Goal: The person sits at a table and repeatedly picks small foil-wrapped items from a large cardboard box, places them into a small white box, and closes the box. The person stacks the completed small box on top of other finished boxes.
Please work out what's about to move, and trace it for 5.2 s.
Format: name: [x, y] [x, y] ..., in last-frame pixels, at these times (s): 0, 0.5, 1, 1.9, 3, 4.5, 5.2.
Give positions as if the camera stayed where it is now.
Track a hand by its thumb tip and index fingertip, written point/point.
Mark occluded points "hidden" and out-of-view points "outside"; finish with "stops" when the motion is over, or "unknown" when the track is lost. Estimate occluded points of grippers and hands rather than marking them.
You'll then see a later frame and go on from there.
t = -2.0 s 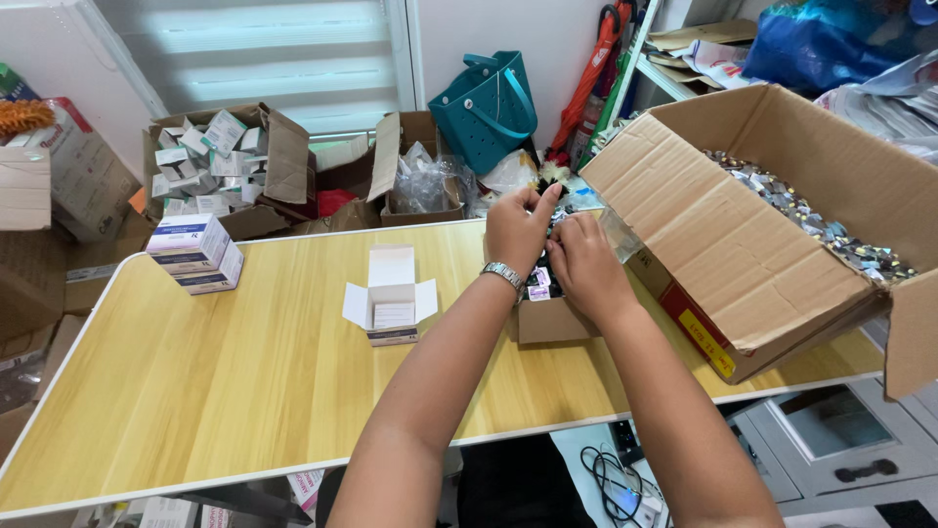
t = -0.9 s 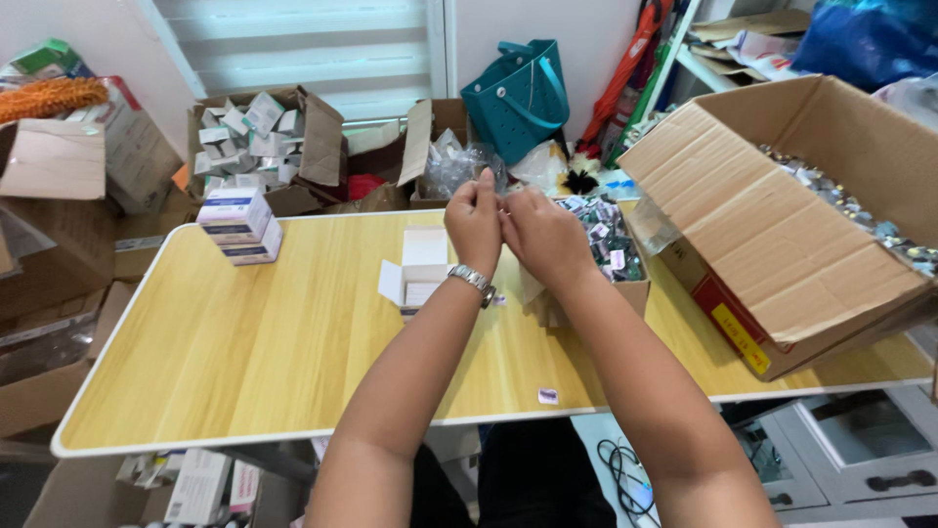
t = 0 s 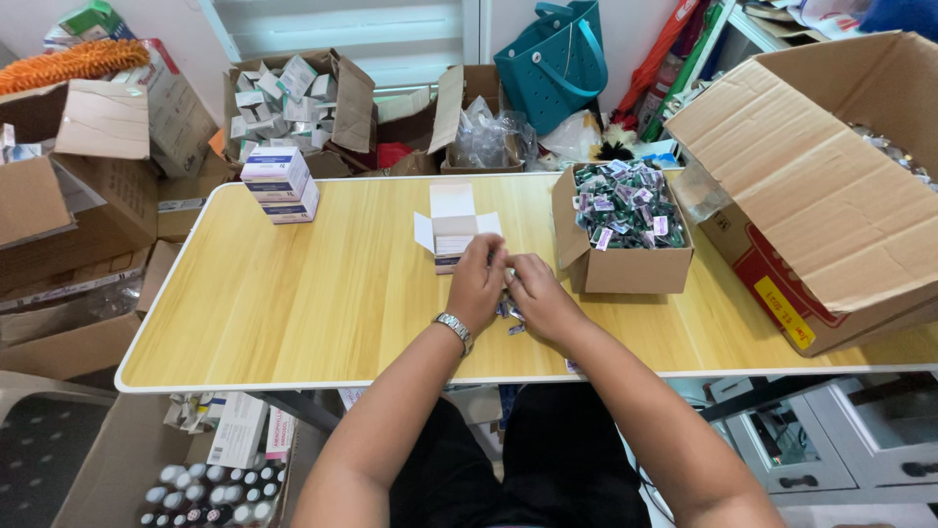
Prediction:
folded white paper leaflet: [453, 243] [453, 243] [453, 243] [453, 243] [453, 243] [453, 243] [421, 250]
single foil packet with purple label: [573, 365] [571, 363] [569, 360] [547, 322] hidden hidden hidden
left hand: [502, 252]/[500, 242] [501, 271]/[515, 254] [493, 255]/[493, 255] [510, 297]/[491, 255] [557, 255]/[527, 215] [595, 229]/[572, 195] [444, 272]/[434, 249]
right hand: [509, 278]/[505, 264] [522, 289]/[510, 275] [573, 371]/[569, 359] [543, 330]/[545, 320] [706, 249]/[716, 213] [678, 289]/[692, 270] [488, 330]/[501, 259]

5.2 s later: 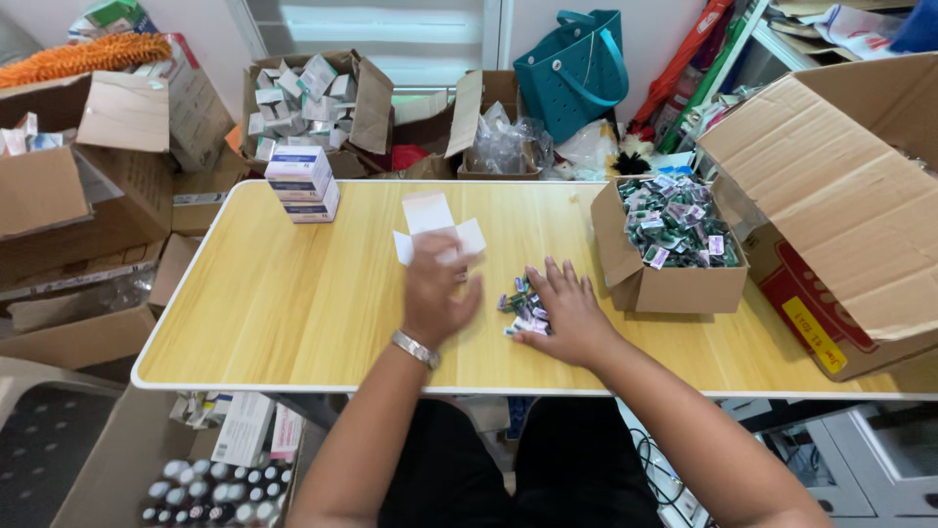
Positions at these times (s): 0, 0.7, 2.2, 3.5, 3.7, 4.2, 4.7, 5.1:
small white carton with flaps: [437, 239] [436, 248] [441, 245] [437, 246] [437, 245] [456, 259] [438, 242] [450, 259]
folded white paper leaflet: [461, 260] [430, 259] [442, 259] [435, 253] [436, 252] [456, 268] [440, 249] [456, 270]
left hand: [478, 277]/[470, 253] [452, 282]/[388, 215] [446, 282]/[402, 220] [433, 270]/[415, 228] [433, 273]/[413, 225] [462, 290]/[437, 238] [439, 267]/[415, 224] [460, 294]/[425, 229]
right hand: [516, 338]/[532, 267] [505, 276]/[508, 271] [514, 234]/[518, 227] [491, 295]/[485, 276] [491, 302]/[489, 291] [472, 277]/[471, 244] [489, 308]/[489, 294] [499, 253]/[500, 246]

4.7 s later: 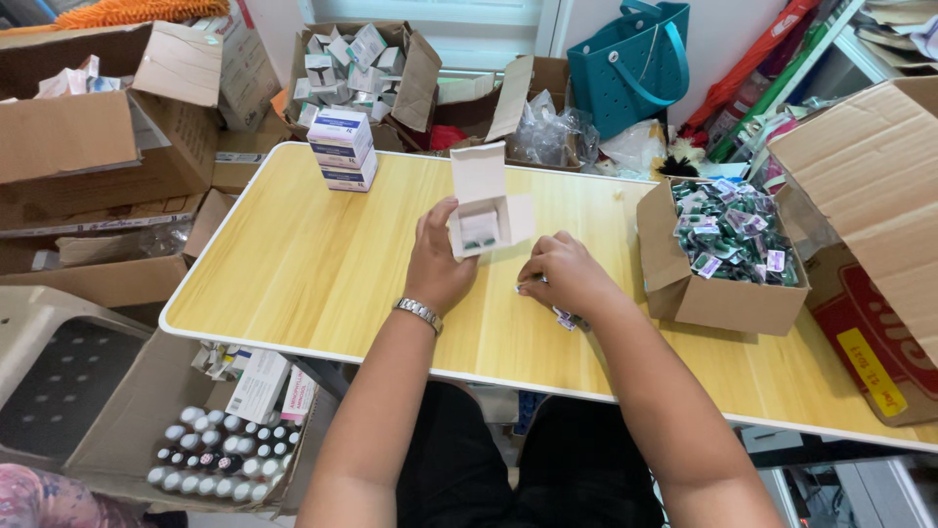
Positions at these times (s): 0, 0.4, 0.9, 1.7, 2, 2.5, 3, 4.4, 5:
small white carton with flaps: [482, 220] [492, 239] [482, 235] [490, 227] [490, 227] [490, 227] [490, 227] [493, 223] [535, 223]
handful of small foil packets: [563, 308] [563, 308] [563, 308] [563, 308] [563, 308] [563, 308] [563, 308] [565, 266] [570, 264]
folded white paper leaflet: [479, 229] [493, 253] [484, 246] [486, 239] hidden hidden hidden [489, 240] [516, 272]
left hand: [476, 248]/[457, 200] [494, 277]/[466, 207] [494, 265]/[438, 191] [550, 277]/[560, 276] [553, 261]/[547, 256] [485, 222]/[490, 213] [512, 245]/[515, 242] [506, 260]/[435, 182] [506, 257]/[531, 241]
right hand: [522, 295]/[523, 282] [541, 239]/[542, 232] [542, 271]/[544, 237] [570, 249]/[568, 242] [564, 244]/[564, 237] [516, 223]/[516, 208] [538, 207]/[531, 190] [574, 282]/[572, 265] [569, 285]/[572, 270]

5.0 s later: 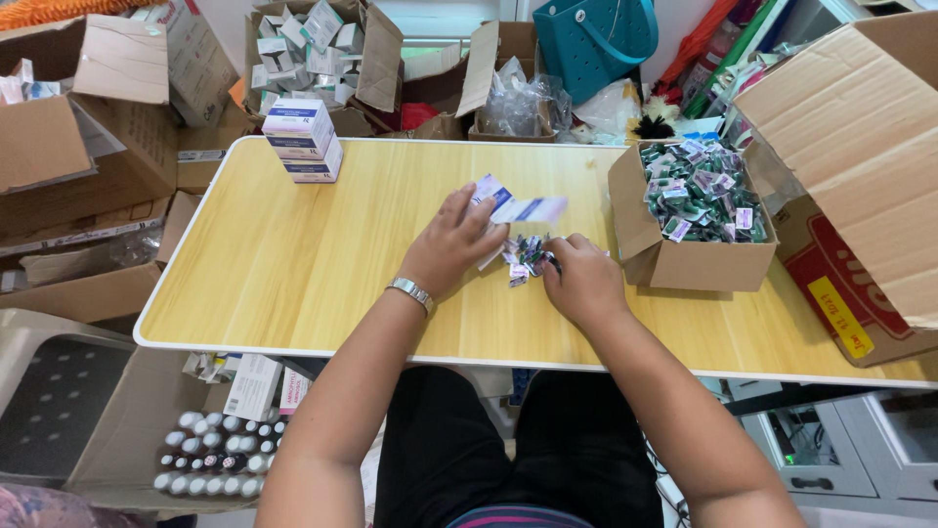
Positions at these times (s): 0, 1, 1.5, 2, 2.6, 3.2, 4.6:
small white carton with flaps: [498, 210] [460, 198] [459, 188] [418, 224] stops
handful of small foil packets: [526, 257] [489, 257] stops
folded white paper leaflet: [491, 257] [465, 267] [499, 235] [426, 229] [420, 229] hidden hidden
left hand: [480, 242]/[503, 224] [450, 236]/[464, 222] [448, 223]/[464, 205] [469, 257]/[409, 210] [452, 270]/[399, 210] [440, 266]/[382, 197] [412, 228]/[407, 224]
right hand: [545, 265]/[547, 250] [477, 282]/[478, 269] [521, 240]/[509, 231] [456, 238]/[441, 229] [443, 241]/[432, 236] [470, 209]/[438, 200] [450, 268]/[463, 239]

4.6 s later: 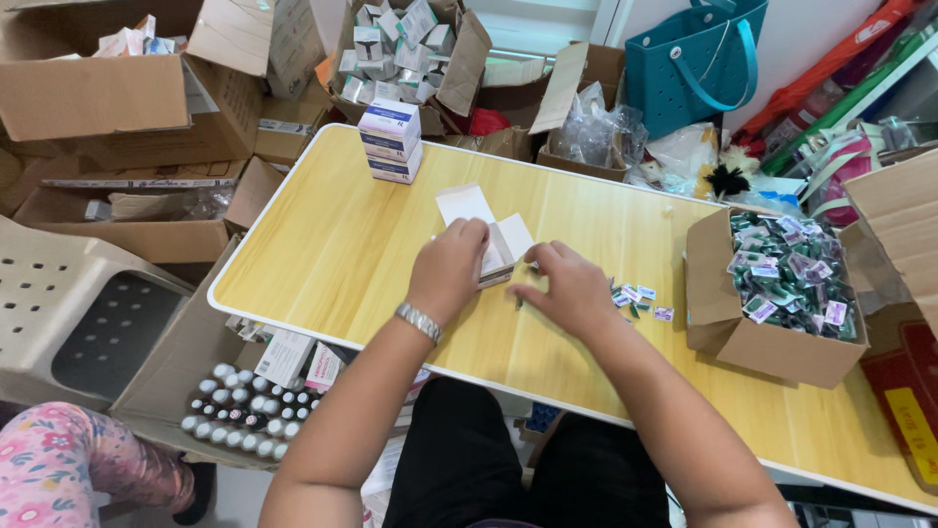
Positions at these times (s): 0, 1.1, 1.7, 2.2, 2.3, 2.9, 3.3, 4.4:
left hand: [483, 243]/[479, 238] [485, 242]/[477, 235] [487, 282]/[461, 214] [500, 262]/[502, 251] [485, 255]/[486, 245] [487, 254]/[474, 235] [478, 249]/[468, 242] [510, 255]/[508, 251]
right hand: [513, 289]/[531, 263] [529, 302]/[512, 291] [541, 207]/[540, 196] [542, 273]/[545, 271] [553, 268]/[553, 264] [557, 288]/[575, 273] [530, 233]/[541, 226] [548, 235]/[553, 232]

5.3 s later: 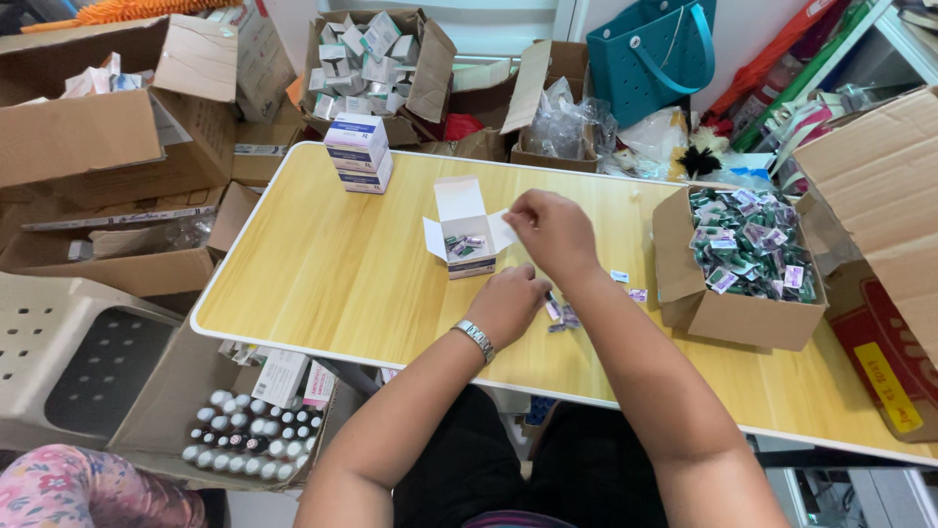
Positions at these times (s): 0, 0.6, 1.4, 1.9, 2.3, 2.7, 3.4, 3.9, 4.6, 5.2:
small white carton with flaps: [467, 241] [467, 241] [467, 241] [467, 241] [500, 232] [506, 223] stops
left hand: [543, 300]/[546, 292] [476, 244]/[479, 238] [556, 328]/[551, 323] [478, 251]/[465, 219] [502, 263]/[467, 211] [568, 313]/[569, 304] [512, 237]/[508, 233] [560, 298]/[555, 276] [551, 281]/[540, 275] [555, 280]/[546, 277]
right hand: [508, 217]/[518, 212] [558, 311]/[568, 299] [545, 257]/[545, 241] [565, 326]/[580, 322] [515, 219]/[528, 210] [573, 258]/[577, 252] [563, 291]/[570, 279] [544, 216]/[553, 198] [566, 271]/[568, 257] [575, 220]/[569, 208]

